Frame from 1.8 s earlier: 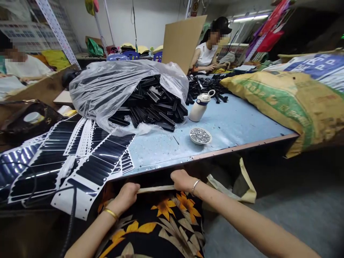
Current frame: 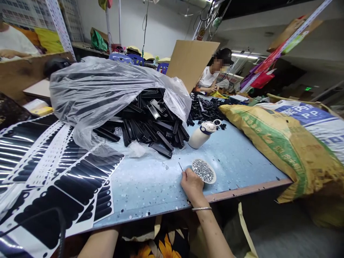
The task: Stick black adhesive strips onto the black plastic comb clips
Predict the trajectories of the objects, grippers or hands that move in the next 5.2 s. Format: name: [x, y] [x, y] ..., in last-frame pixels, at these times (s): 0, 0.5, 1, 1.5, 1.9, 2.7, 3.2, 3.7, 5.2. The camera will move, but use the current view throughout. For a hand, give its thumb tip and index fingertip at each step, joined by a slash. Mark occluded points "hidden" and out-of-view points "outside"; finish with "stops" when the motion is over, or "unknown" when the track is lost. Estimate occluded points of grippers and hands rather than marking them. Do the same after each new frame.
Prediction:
black patterned comb clip: hidden hidden hidden hidden [155, 137] [155, 168] stops
black patterned comb clip: hidden hidden hidden hidden [121, 133] [135, 177] [129, 182] [137, 182] [129, 177]
black patterned comb clip: hidden hidden hidden hidden [125, 136] [140, 185] [137, 189] [145, 193] [149, 194]
right hand: [184, 173]/[184, 176] [174, 170]/[174, 169] [133, 131]/[141, 130] [153, 141]/[154, 139] [159, 143]/[160, 145] [162, 177]/[161, 170] [152, 188]/[147, 183] [148, 189]/[154, 194] [161, 193]/[160, 197]

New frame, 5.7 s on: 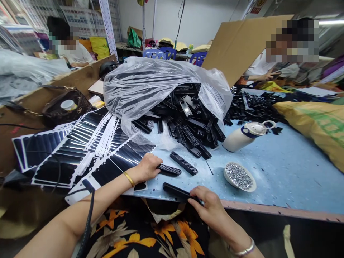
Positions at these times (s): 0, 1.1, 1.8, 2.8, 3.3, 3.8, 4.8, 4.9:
black patterned comb clip: [184, 163] [184, 163] [179, 168] [168, 165] [171, 162] [170, 170] stops
black patterned comb clip: [168, 171] [168, 170] [170, 180] [167, 169] [171, 165] [169, 173] stops
black patterned comb clip: [180, 193] [167, 178] [166, 186] [166, 174] [170, 171] [169, 179] stops
black patterned comb clip: hidden hidden hidden hidden [182, 132] [171, 164] [172, 158] [171, 160]
left hand: [159, 171]/[162, 168] [153, 171]/[157, 169] [153, 183]/[153, 180] [157, 178]/[156, 166] [159, 179]/[159, 165] [155, 184]/[159, 154] [158, 187]/[161, 159] [159, 186]/[162, 161]
right hand: [191, 198]/[190, 199] [180, 182]/[180, 182] [194, 177]/[191, 171] [178, 183]/[175, 166] [182, 140]/[184, 144] [184, 169]/[178, 167] [194, 142]/[194, 141] [193, 148]/[194, 146]

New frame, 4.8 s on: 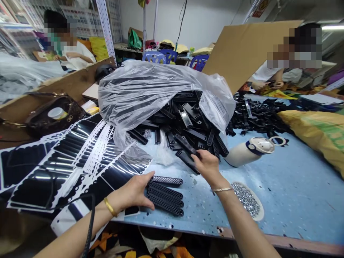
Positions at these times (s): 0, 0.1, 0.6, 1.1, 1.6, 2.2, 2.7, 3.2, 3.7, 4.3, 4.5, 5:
black patterned comb clip: [166, 191] [166, 193] [163, 200] [163, 200] [163, 200] [163, 200] [163, 200] [163, 200] [163, 198] [162, 195] stops
black patterned comb clip: [165, 199] [164, 201] [162, 206] [162, 206] [162, 206] [162, 206] [162, 206] [162, 206] [163, 204] stops
black patterned comb clip: [164, 206] [164, 209] [161, 213] [161, 213] [161, 213] [161, 213] [161, 213] [161, 213] [162, 211] stops
black patterned comb clip: [167, 180] [166, 182] [163, 193] [163, 193] [163, 193] [163, 193] [163, 193] [163, 193] [164, 191] [163, 188] stops
black patterned comb clip: [188, 161] [185, 158] [167, 176] [168, 177] [167, 176] [167, 183] [165, 180] [165, 182] [166, 181] [163, 180] stops
left hand: [151, 213]/[156, 176] [151, 212]/[157, 179] [150, 170]/[153, 162] [151, 164]/[154, 159] [155, 174]/[154, 172] [153, 178]/[159, 176] [155, 174]/[157, 167] [151, 175]/[155, 171] [153, 174]/[158, 173] [137, 192]/[138, 180] [138, 204]/[138, 190] [143, 208]/[142, 193]
right hand: [192, 157]/[193, 155] [191, 165]/[192, 161] [185, 177]/[180, 176] [182, 177]/[182, 175] [178, 181]/[180, 183] [184, 182]/[176, 180] [178, 179]/[174, 176] [182, 179]/[177, 175] [180, 176]/[173, 176] [231, 206]/[230, 200] [245, 206]/[249, 204] [242, 199]/[240, 197]

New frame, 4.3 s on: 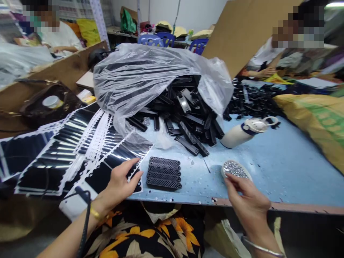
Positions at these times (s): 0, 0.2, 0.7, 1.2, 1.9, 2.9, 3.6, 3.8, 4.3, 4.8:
left hand: [139, 171]/[139, 161] [140, 181]/[140, 169] [145, 183]/[144, 172] [139, 178]/[142, 169] [148, 169]/[155, 163] [153, 160]/[156, 162] [152, 163]/[157, 163] [151, 163]/[157, 163] [141, 165]/[154, 160] [140, 169]/[152, 159]
right hand: [223, 177]/[222, 173] [235, 178]/[238, 176] [233, 173]/[231, 172] [238, 169]/[240, 170] [166, 164]/[164, 165] [176, 162]/[171, 160] [183, 170]/[174, 162] [185, 171]/[176, 163] [180, 169]/[175, 163] [180, 170]/[175, 164]

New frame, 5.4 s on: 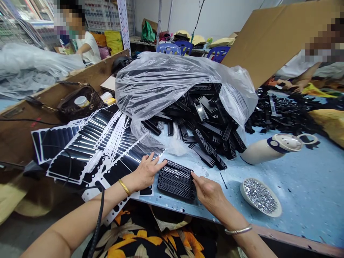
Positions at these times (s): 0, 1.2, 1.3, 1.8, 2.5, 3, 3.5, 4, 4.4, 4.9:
left hand: [150, 172]/[166, 162] [155, 165]/[168, 163] [156, 164]/[169, 163] [154, 165]/[167, 162] [154, 167]/[166, 162] [153, 168]/[166, 163] [154, 171]/[165, 164] [150, 164]/[165, 164] [162, 168]/[174, 166] [164, 173]/[173, 172]
right hand: [195, 180]/[189, 174] [196, 180]/[189, 173] [196, 180]/[189, 173] [196, 180]/[189, 172] [196, 179]/[189, 173] [196, 179]/[189, 173] [196, 179]/[188, 173] [195, 179]/[188, 173] [192, 177]/[185, 174] [187, 181]/[177, 173]

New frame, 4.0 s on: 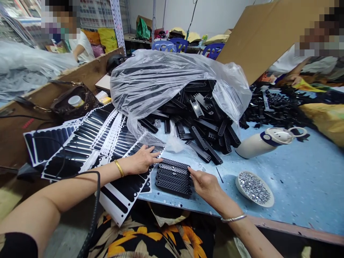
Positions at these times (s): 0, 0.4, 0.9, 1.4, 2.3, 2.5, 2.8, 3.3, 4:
left hand: [148, 161]/[162, 161] [160, 165]/[171, 163] [162, 169]/[170, 169] [159, 171]/[170, 167] [154, 176]/[167, 168] [153, 175]/[167, 167] [148, 174]/[162, 164] [157, 174]/[170, 166] [156, 181]/[170, 173]
right hand: [193, 175]/[186, 169] [189, 173]/[182, 170] [184, 177]/[175, 170] [189, 182]/[177, 170] [202, 186]/[189, 174] [203, 187]/[189, 174] [200, 186]/[188, 174] [189, 181]/[180, 173] [192, 187]/[183, 177]

